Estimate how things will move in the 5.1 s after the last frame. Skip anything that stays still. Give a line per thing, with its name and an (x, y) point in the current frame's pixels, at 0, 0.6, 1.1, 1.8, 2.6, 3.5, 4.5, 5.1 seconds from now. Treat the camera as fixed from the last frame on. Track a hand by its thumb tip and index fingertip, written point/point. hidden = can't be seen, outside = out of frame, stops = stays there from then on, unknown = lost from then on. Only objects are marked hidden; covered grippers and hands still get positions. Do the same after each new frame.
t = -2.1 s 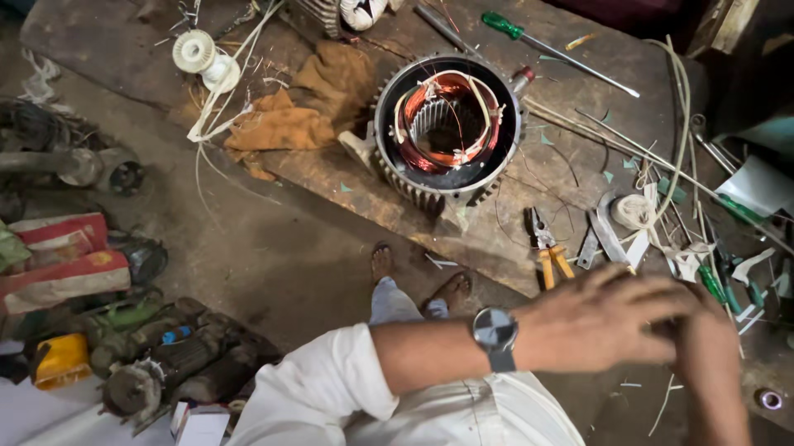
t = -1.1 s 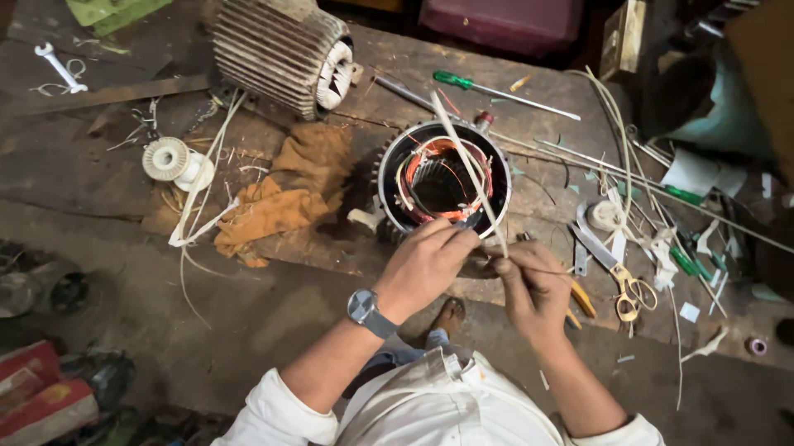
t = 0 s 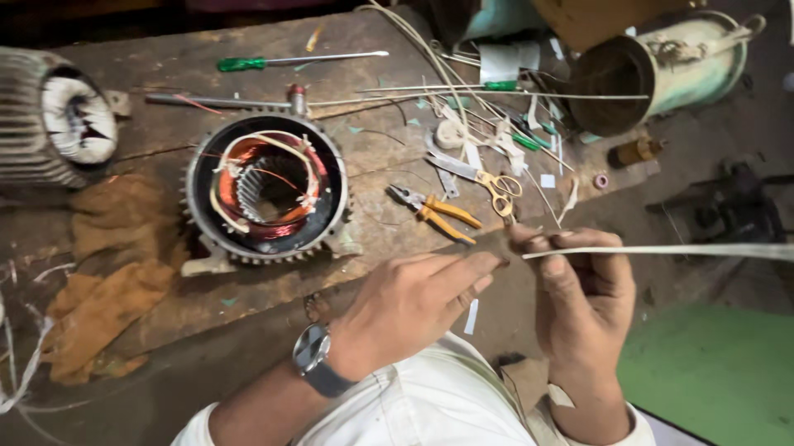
cream insulation sleeve piece: (658, 250) (653, 239) (613, 199) (508, 160) (304, 222) (324, 277) (336, 266) (336, 266)
left hand: (485, 286)/(495, 263) (471, 287)/(485, 258) (463, 284)/(454, 237) (321, 233)/(330, 223) (254, 243)/(253, 226) (304, 290)/(313, 261) (307, 323)/(295, 307) (305, 375)/(289, 366)
right hand: (554, 260)/(561, 248) (523, 262)/(533, 245) (485, 272)/(489, 257) (386, 229)/(389, 226) (282, 231)/(285, 220) (508, 318)/(498, 322) (465, 86)/(466, 80) (470, 74)/(478, 69)

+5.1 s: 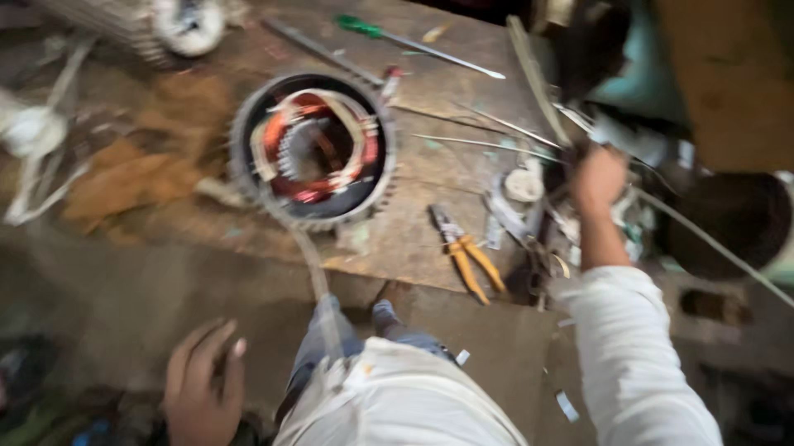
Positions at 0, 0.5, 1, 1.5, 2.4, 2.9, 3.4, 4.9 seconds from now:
cream insulation sleeve piece: (313, 266) (313, 266) (313, 266) (313, 266) (313, 266) (299, 250) (302, 263) (350, 243)
long cream insulation sleeve: (31, 180) (31, 180) (36, 159) (32, 219) (359, 370) (398, 339) (337, 279) (611, 358)
left hand: (240, 345)/(230, 327) (72, 256)/(55, 247) outside outside (49, 271)/(61, 261) (134, 251)/(137, 238) (281, 253)/(308, 239) (463, 281)/(463, 267)
right hand: (571, 137)/(583, 136) (569, 224)/(577, 214) (445, 318)/(447, 297) (320, 345)/(326, 329) (516, 387)/(517, 372) (313, 274)/(306, 252) (331, 316)/(329, 289) (708, 442)/(711, 420)

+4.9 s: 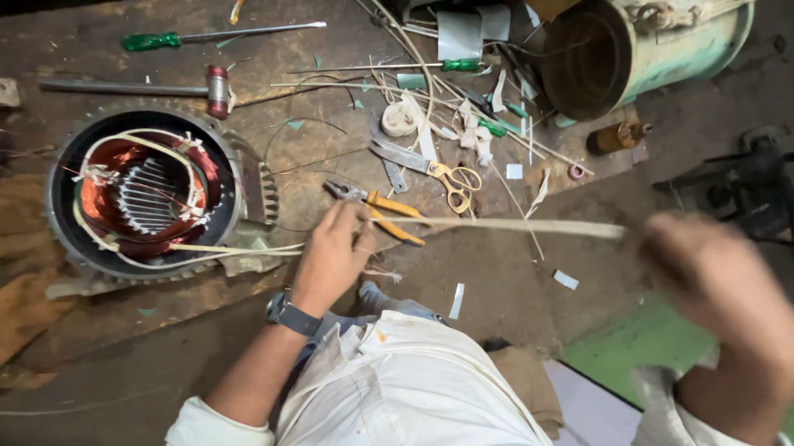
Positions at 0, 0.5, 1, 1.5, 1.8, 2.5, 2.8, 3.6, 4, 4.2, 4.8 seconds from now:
gold-handled scissors: (437, 170) (437, 170) (441, 166) (442, 154) (451, 176) (456, 192) (446, 170) stops
cream insulation sleeve piece: (230, 253) (230, 253) (230, 253) (230, 253) (230, 253) (230, 253) (230, 253) (230, 253) (218, 269) (215, 271) (306, 254)
long cream insulation sleeve: (521, 225) (479, 101) (492, 44) (456, 53) (442, 58) (515, 38) (508, 37) stops
wider cream insulation sleeve piece: hidden hidden hidden hidden hidden hidden hidden (568, 187) (540, 179) (532, 172) (502, 195)
left hand: (372, 229)/(366, 216) (377, 222)/(369, 215) (383, 195)/(387, 195) (397, 163)/(402, 179) (390, 162)/(384, 165) (413, 203)/(409, 197) (498, 276)/(524, 277) (379, 299)/(377, 283) (368, 296)/(382, 274) (362, 300)/(379, 278) (275, 290)/(261, 261)
right hand: (624, 251)/(620, 231) (550, 64)/(535, 54) (464, 197)/(451, 169) (470, 172)/(458, 152) (458, 208)/(465, 203) (474, 200)/(478, 194) (519, 218)/(507, 209) (478, 242)/(479, 224) (434, 248)/(436, 230) (432, 251)/(433, 232) (383, 255)/(384, 243)

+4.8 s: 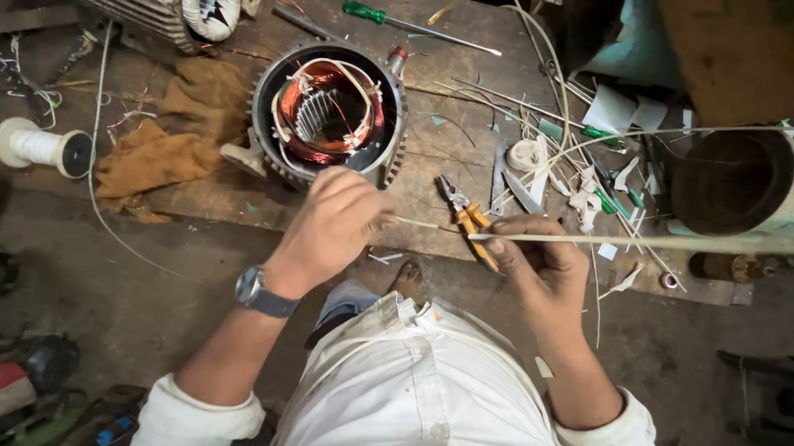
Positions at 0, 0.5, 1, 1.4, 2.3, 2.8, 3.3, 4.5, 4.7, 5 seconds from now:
cream insulation sleeve piece: (409, 222) (413, 204) (388, 214) (382, 207) hidden hidden hidden hidden hidden hidden
wider cream insulation sleeve piece: (633, 242) (587, 191) (561, 194) (494, 248) (405, 180) (298, 231) (269, 239) (236, 186) (251, 187) (253, 187)
left hand: (392, 229)/(400, 198) (362, 201)/(374, 184) (337, 207)/(352, 194) (319, 189)/(330, 171) (228, 148)/(239, 136) (258, 231)/(271, 194) (251, 232)/(270, 215) (343, 156)/(328, 155) (360, 156)/(344, 156) (361, 153)/(346, 151)
right hand: (488, 248)/(496, 237) (456, 203)/(462, 224) (433, 203)/(424, 235) (409, 220)/(419, 220) (294, 167)/(303, 167) (311, 261)/(325, 253) (339, 382)/(363, 360) (423, 173)/(424, 144) (424, 171)/(425, 143) (416, 167)/(417, 141)

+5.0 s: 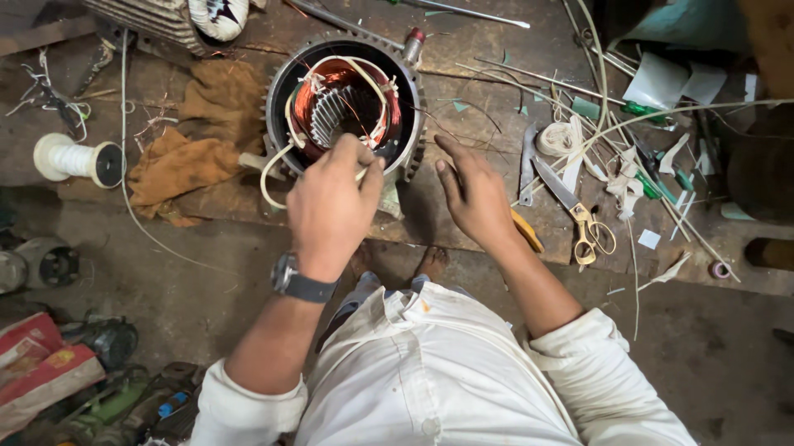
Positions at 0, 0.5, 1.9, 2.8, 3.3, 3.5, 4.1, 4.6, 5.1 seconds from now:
wider cream insulation sleeve piece: (273, 202) (368, 154) (333, 159) (333, 159) (416, 146) (423, 146) (389, 144) (373, 145) (361, 158)
left hand: (380, 161)/(364, 160) (361, 164)/(349, 153) (433, 112)/(439, 98) (434, 109)/(444, 96) (412, 111)/(414, 104) (424, 121)/(421, 108) (414, 187)/(416, 186) (436, 190)/(434, 186) (455, 195)/(464, 178)
right hand: (439, 167)/(439, 139) (478, 172)/(490, 172) (495, 130)/(494, 118) (513, 152)/(536, 95) (483, 156)/(480, 155) (483, 168)/(478, 167) (540, 177)/(542, 163) (598, 86)/(606, 75) (558, 156)/(565, 141)

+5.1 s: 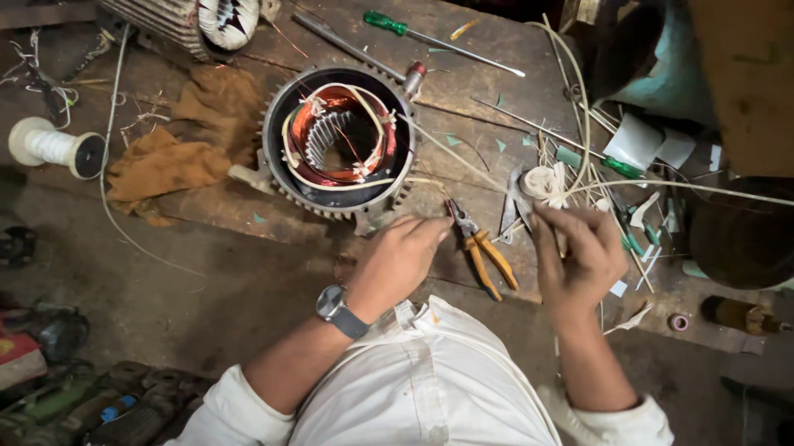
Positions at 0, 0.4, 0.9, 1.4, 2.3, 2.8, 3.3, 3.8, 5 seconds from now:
gold-handled scissors: (560, 264) (560, 264) (560, 264) (555, 267) (511, 276) (534, 255) (521, 241) stops
short cream insulation sleeve piece: (465, 161) (428, 188) (418, 166) (445, 244) (501, 225) (556, 247) (626, 276) (622, 325) (625, 292)
left hand: (437, 238)/(447, 222) (442, 235)/(449, 219) (472, 232)/(478, 218) (535, 244)/(535, 230) (514, 232)/(511, 218) (556, 318)/(573, 322) (424, 189)/(446, 170) (424, 184)/(433, 178) (448, 267)/(470, 229)
right hand: (536, 214)/(544, 202) (477, 244)/(484, 230) (495, 247)/(508, 230) (575, 306)/(583, 279) (521, 311)/(512, 315) (543, 269)/(530, 272) (592, 300)/(585, 292) (587, 353)/(580, 344) (520, 305)/(501, 303)

